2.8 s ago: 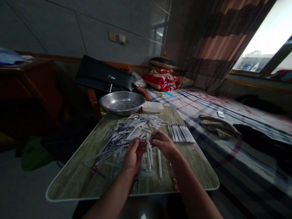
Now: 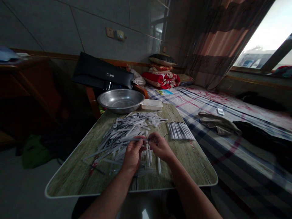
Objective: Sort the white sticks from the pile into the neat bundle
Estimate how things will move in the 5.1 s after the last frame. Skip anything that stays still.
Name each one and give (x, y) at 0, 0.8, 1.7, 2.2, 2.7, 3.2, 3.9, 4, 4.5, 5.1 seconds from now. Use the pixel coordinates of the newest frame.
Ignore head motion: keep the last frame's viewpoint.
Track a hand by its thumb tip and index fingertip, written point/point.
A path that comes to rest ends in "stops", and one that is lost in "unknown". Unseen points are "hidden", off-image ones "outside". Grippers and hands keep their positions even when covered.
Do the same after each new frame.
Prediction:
white pen barrel: (139, 139) (138, 140) (133, 139) (133, 139) (132, 139) (137, 138) (152, 136) (153, 136) (156, 141) (155, 139)
left hand: (144, 139)/(143, 138) (143, 140)/(142, 139) (132, 137)/(133, 137) (134, 137)/(134, 136) (131, 137)/(132, 136) (142, 140)/(140, 136) (150, 144)/(150, 139) (150, 144)/(151, 139) (152, 147)/(155, 143) (150, 147)/(152, 145)
right hand: (147, 143)/(149, 140) (148, 140)/(149, 146) (160, 136)/(161, 138) (159, 148)/(159, 148) (158, 148)/(157, 147) (149, 133)/(147, 129) (161, 125)/(161, 125) (160, 126)/(160, 127) (161, 131)/(161, 135) (161, 129)/(151, 138)

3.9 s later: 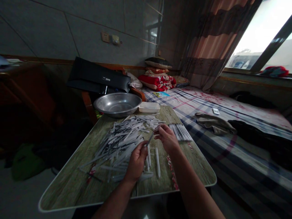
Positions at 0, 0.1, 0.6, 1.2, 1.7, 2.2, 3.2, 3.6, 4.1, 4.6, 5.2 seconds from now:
white pen barrel: (150, 139) (151, 140) (154, 144) (153, 143) (152, 143) (152, 144) (183, 135) (186, 133) (185, 132) hidden hidden
left hand: (148, 147)/(149, 142) (148, 148)/(149, 142) (151, 151)/(153, 146) (148, 150)/(150, 149) (148, 151)/(150, 149) (148, 152)/(150, 148) (146, 150)/(144, 140) (147, 151)/(148, 145) (147, 152)/(150, 149) (143, 150)/(146, 147) (136, 145)/(136, 140)
right hand: (159, 128)/(159, 128) (158, 129)/(158, 130) (159, 134)/(159, 138) (158, 132)/(149, 142) (158, 133)/(149, 139) (157, 134)/(147, 135) (180, 131)/(183, 132) (186, 132)/(186, 133) (183, 136)/(183, 136) (176, 133)/(176, 134) (153, 149)/(151, 149)

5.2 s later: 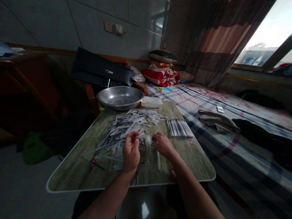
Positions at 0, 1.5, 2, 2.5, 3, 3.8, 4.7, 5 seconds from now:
white pen barrel: (158, 159) (139, 140) (141, 139) (140, 139) (147, 135) (146, 135) (143, 137) (144, 136)
thin dark pen refill: hidden hidden hidden (172, 126) (169, 130) (162, 131) (153, 135) (153, 135)
left hand: (138, 138)/(137, 133) (142, 137)/(140, 137) (144, 139)/(143, 137) (143, 138)/(141, 136) (144, 138)/(141, 137) (143, 137)/(140, 136) (144, 138)/(142, 136) (143, 138)/(143, 135)
right hand: (154, 143)/(152, 142) (155, 149)/(156, 146) (158, 142)/(158, 143) (184, 125)/(187, 130) (181, 127)/(185, 132) (169, 127)/(168, 134) (163, 131)/(159, 133) (164, 131)/(159, 133)

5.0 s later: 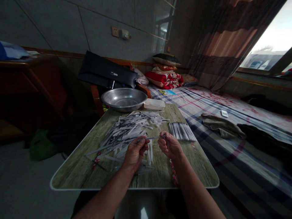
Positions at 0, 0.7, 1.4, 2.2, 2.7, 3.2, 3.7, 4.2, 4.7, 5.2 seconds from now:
left hand: (146, 140)/(145, 137) (134, 134)/(137, 136) (140, 137)/(140, 135) (142, 137)/(139, 136) (142, 137)/(139, 136) (143, 138)/(139, 137) (144, 138)/(140, 137) (144, 139)/(142, 136) (145, 139)/(145, 137) (145, 139)/(145, 137)
right hand: (166, 134)/(161, 135) (150, 135)/(147, 133) (158, 132)/(157, 130) (160, 132)/(160, 131) (160, 133)/(160, 132) (161, 133)/(160, 132) (161, 133)/(161, 132) (159, 137)/(159, 134) (159, 133)/(157, 138) (158, 137)/(158, 138)

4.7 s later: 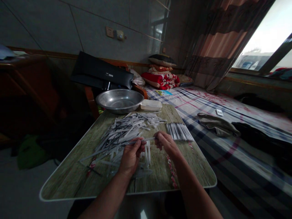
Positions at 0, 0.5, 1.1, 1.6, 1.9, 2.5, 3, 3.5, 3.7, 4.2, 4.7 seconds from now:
white pen barrel: (144, 140) (145, 140) (145, 141) (143, 141) (145, 144) (132, 151) (133, 149) (137, 151) (138, 152) (146, 147) (147, 145)
left hand: (142, 141)/(142, 139) (142, 141)/(142, 139) (142, 141)/(141, 139) (141, 141)/(142, 140) (138, 139)/(139, 140) (131, 137)/(137, 142) (132, 138)/(138, 142) (137, 139)/(144, 140) (140, 140)/(146, 139) (147, 144)/(152, 143) (147, 145)/(151, 151)
right hand: (157, 135)/(155, 140) (155, 138)/(156, 140) (154, 137)/(156, 145) (154, 136)/(157, 145) (155, 136)/(154, 145) (143, 140)/(140, 133) (150, 137)/(146, 132) (153, 137)/(146, 131) (154, 138)/(149, 136) (154, 131)/(153, 128) (150, 135)/(147, 134)

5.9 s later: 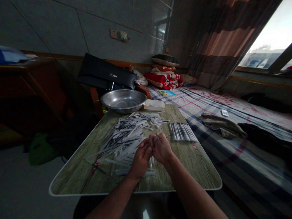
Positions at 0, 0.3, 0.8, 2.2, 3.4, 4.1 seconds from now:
white pen barrel: (153, 142) (153, 143) (166, 136) (190, 132) hidden hidden
left hand: (152, 147)/(157, 146) (153, 146)/(155, 151) (151, 148)/(152, 140) (153, 149)/(156, 146) (147, 153)/(151, 156) (147, 153)/(151, 156)
right hand: (156, 133)/(153, 145) (157, 133)/(150, 143) (175, 131)/(176, 132) (190, 134)/(187, 135) (154, 137)/(151, 138) (145, 128)/(141, 128)

